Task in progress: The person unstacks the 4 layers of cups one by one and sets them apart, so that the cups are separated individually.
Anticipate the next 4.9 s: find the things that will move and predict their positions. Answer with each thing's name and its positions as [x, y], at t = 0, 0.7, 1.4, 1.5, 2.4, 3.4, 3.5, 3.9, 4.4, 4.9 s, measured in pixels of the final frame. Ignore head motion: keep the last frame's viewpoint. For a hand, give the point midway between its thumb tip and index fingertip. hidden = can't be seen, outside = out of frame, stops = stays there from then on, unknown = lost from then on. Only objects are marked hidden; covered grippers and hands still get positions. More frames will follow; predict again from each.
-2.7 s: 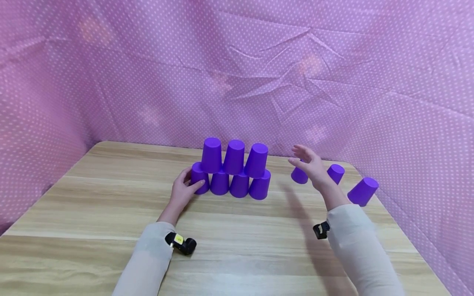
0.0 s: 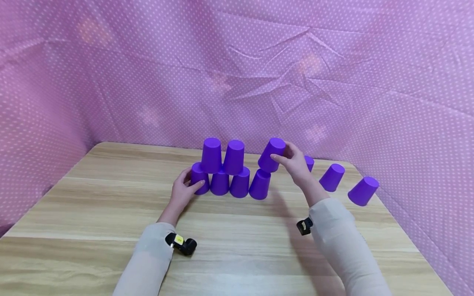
purple plastic cup: [272, 155] [281, 153] [278, 158] [277, 158] [270, 162] [265, 160] [265, 159] stops
right hand: [272, 150] [281, 148] [278, 153] [276, 153] [271, 157] [272, 158] [273, 158] [276, 155] [277, 149] [272, 141]

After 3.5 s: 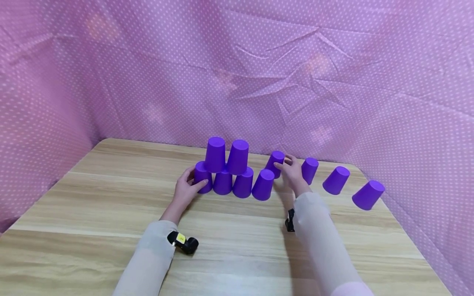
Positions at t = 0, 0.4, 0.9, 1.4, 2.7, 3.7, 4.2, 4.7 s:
purple plastic cup: [238, 157] [238, 157] [238, 157] [238, 157] [238, 157] [241, 156] [247, 158] [249, 166]
right hand: [278, 159] [280, 156] [282, 150] [277, 143] [241, 147] [240, 148] [247, 151] [250, 159]

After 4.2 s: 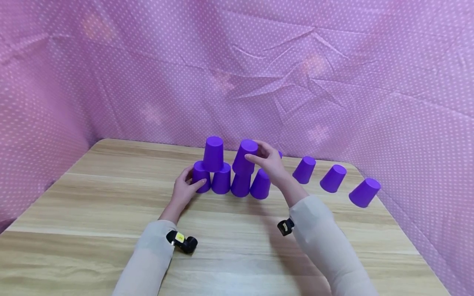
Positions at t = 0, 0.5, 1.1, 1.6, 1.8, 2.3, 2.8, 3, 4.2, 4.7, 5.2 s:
purple plastic cup: [245, 157] [247, 165] [259, 175] [280, 184] [288, 187] [311, 193] [330, 198] [343, 198] [387, 214] hidden hidden
right hand: [244, 150] [248, 158] [260, 168] [279, 176] [289, 179] [311, 185] [333, 190] [344, 191] [389, 202] unknown

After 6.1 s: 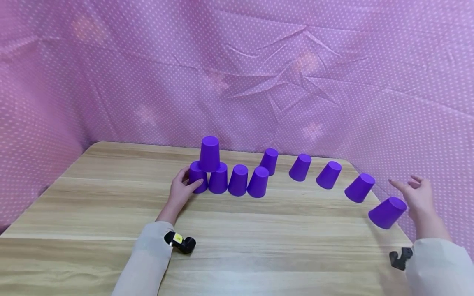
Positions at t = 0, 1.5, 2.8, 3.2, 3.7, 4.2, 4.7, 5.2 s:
right hand: [397, 177] [326, 141] [263, 135] [246, 137] [226, 142] [212, 146] stops

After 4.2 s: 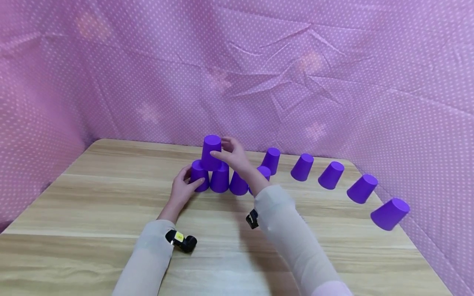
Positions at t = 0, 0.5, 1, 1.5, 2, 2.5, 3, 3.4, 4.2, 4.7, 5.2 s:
purple plastic cup: [211, 153] [212, 152] [213, 152] [226, 150] [244, 148] [266, 157] [299, 171] [319, 182] [356, 206] [357, 207] [360, 206]
right hand: [214, 145] [210, 145] [211, 145] [225, 144] [244, 143] [267, 152] [300, 167] [320, 178] [356, 197] [360, 199] [361, 199]

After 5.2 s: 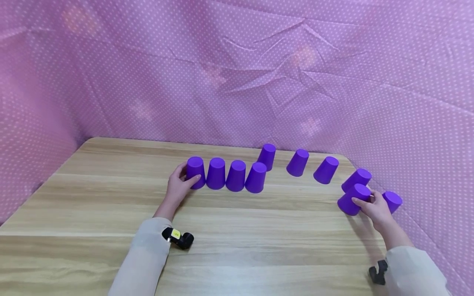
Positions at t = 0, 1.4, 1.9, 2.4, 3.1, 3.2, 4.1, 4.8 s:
right hand: [356, 194] [359, 182] [354, 167] [329, 158] [288, 160] [283, 161] [255, 170] [253, 170]

